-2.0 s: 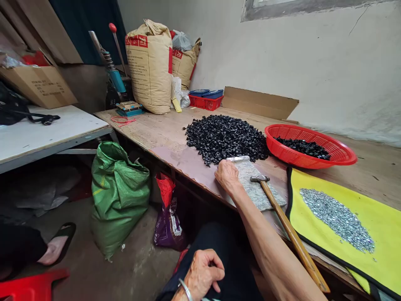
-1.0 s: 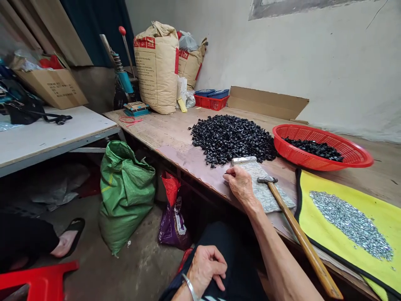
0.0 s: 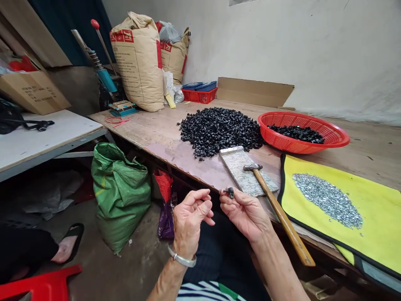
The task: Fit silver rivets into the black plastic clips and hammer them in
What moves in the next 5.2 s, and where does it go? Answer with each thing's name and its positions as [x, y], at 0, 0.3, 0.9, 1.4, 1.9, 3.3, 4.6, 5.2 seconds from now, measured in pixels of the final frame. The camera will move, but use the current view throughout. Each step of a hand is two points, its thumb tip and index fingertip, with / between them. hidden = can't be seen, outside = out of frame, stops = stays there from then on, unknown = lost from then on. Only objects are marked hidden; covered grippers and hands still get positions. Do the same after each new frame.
black plastic clip: [230, 192] [226, 204] [219, 227] [222, 229] [215, 219] [200, 216] [205, 227] [207, 230]
left hand: [211, 200]/[210, 190] [226, 224]/[233, 223] [216, 220]/[218, 222] [222, 231]/[220, 226] [215, 220]/[210, 216] [201, 219]/[197, 216] [209, 232]/[205, 227] [210, 234]/[207, 229]
right hand: [231, 191]/[230, 190] [224, 224]/[227, 226] [223, 223]/[225, 233] [223, 222]/[226, 234] [335, 209]/[332, 205] unknown

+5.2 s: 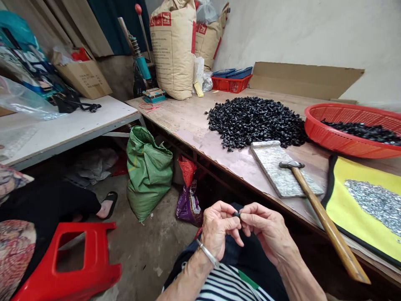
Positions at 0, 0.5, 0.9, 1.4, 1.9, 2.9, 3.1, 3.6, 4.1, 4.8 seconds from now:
wooden-handled hammer: [320, 211] [320, 211] [320, 211] [320, 211] [330, 209] [312, 190] [335, 184] [329, 181] [309, 183] [311, 182]
black plastic clip: [236, 215] [239, 215] [256, 218] [279, 193] [274, 169] [272, 171] [272, 171] [271, 171] [271, 170] [256, 180]
small silver rivet: [239, 214] [242, 215] [258, 205] [280, 193] hidden hidden hidden hidden hidden hidden
left hand: [240, 219]/[236, 214] [243, 218]/[240, 217] [258, 215]/[255, 216] [282, 192]/[275, 193] [280, 170]/[272, 169] [272, 174]/[271, 172] [273, 175]/[271, 172] [272, 174]/[270, 172] [272, 175]/[270, 172] [259, 181]/[254, 183]
right hand: [240, 214]/[243, 218] [242, 216]/[247, 221] [257, 215]/[263, 221] [297, 193]/[295, 196] [307, 189]/[313, 194] [317, 201]/[312, 201] [333, 196]/[327, 193] [325, 194]/[320, 194] [318, 201]/[307, 187] [312, 194]/[310, 196]

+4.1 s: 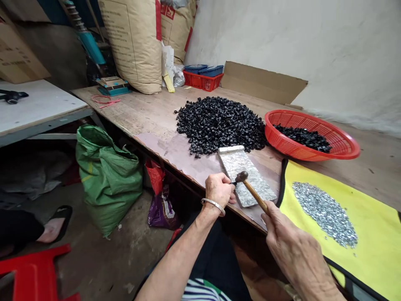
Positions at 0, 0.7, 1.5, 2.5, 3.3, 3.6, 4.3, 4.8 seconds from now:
wooden-handled hammer: [263, 206] [265, 203] [275, 237] [275, 237] [275, 237] [275, 237] [275, 237] [281, 233]
black plastic clip: [233, 184] [218, 197] [196, 191] [216, 209] [227, 224] [231, 222] [232, 217] [233, 199]
small silver rivet: hidden hidden hidden hidden hidden hidden [235, 217] [236, 198]
left hand: [234, 188]/[232, 186] [220, 199]/[216, 201] [199, 190]/[195, 191] [219, 212]/[216, 209] [230, 228]/[225, 223] [235, 227]/[231, 225] [236, 222]/[230, 218] [237, 201]/[230, 198]
right hand: [271, 217]/[263, 200] [267, 207]/[266, 207] [222, 180]/[219, 185] [223, 205]/[222, 209] [229, 222]/[231, 221] [233, 220]/[236, 220] [248, 216]/[243, 213] [267, 218]/[277, 225]

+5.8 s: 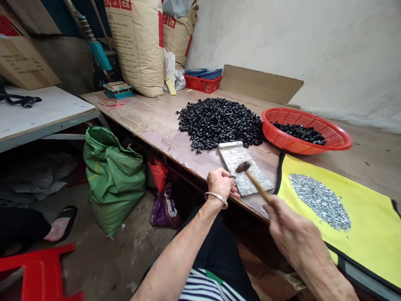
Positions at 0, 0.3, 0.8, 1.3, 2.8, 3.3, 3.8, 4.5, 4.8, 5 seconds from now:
wooden-handled hammer: [266, 197] [267, 197] [265, 198] [277, 196] [274, 193] [272, 200] [270, 208] stops
black plastic clip: [232, 176] [232, 177] [232, 177] [232, 178] [232, 179] [207, 203] [208, 216] [206, 219] stops
small silver rivet: hidden hidden hidden hidden hidden [210, 201] [210, 212] [206, 217] hidden hidden
left hand: [237, 180]/[232, 178] [237, 180]/[231, 178] [236, 181]/[231, 178] [235, 181]/[232, 178] [233, 180]/[229, 178] [209, 207]/[204, 208] [206, 214]/[206, 212] [205, 216]/[204, 217] stops
right hand: [269, 206]/[268, 204] [270, 205]/[269, 204] [270, 206]/[267, 201] [271, 204]/[273, 192] [264, 199]/[264, 192] unknown

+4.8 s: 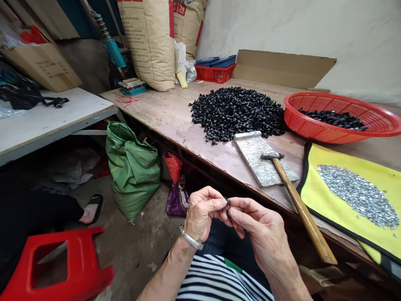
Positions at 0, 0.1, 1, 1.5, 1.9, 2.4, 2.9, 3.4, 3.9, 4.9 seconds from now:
wooden-handled hammer: [296, 197] [296, 197] [296, 197] [301, 198] [307, 195] [301, 190] [318, 188] [287, 194] [296, 188] [295, 198]
black plastic clip: [227, 205] [226, 204] [255, 203] [256, 167] [254, 167] [253, 167] [252, 166] [251, 167] [250, 184] [239, 204]
small silver rivet: hidden hidden hidden [259, 167] hidden hidden hidden hidden [252, 183] hidden
left hand: [226, 200]/[224, 202] [225, 200]/[223, 202] [259, 204]/[251, 196] [262, 167]/[254, 166] [259, 168]/[253, 166] [256, 170]/[252, 166] [257, 169]/[252, 166] [256, 168]/[251, 166] [253, 186]/[246, 186] [239, 206]/[239, 206]
right hand: [230, 208]/[227, 203] [229, 208]/[226, 204] [259, 202]/[255, 205] [290, 191]/[293, 190] [296, 191]/[301, 202] [303, 197]/[296, 191] [305, 198]/[303, 182] [297, 200]/[293, 192] [289, 186]/[287, 189] [238, 212]/[239, 200]

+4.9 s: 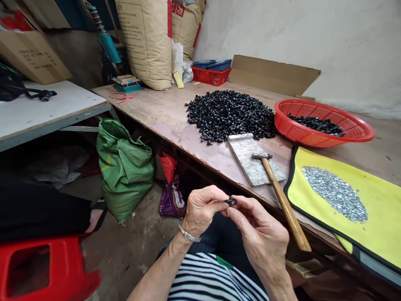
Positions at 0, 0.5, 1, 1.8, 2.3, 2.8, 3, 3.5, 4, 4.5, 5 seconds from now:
black plastic clip: [231, 201] [234, 203] [235, 206] [234, 206] [229, 201] [226, 200] [225, 198] [231, 208] [232, 213] stops
left hand: [231, 204]/[232, 203] [228, 203]/[239, 207] [236, 209]/[242, 203] [233, 205]/[230, 203] [224, 200]/[223, 200] [220, 197]/[221, 198] [220, 197]/[220, 197] [226, 209]/[226, 203] [232, 219]/[228, 210] [232, 219]/[228, 209] [233, 217]/[232, 207]
right hand: [230, 210]/[231, 198] [236, 209]/[234, 200] [240, 209]/[237, 201] [240, 205]/[234, 211] [237, 204]/[231, 209] [237, 202]/[230, 205] [265, 192]/[262, 189] [235, 217]/[232, 210] [237, 220]/[233, 215] [235, 218]/[231, 215] [238, 214]/[234, 216]

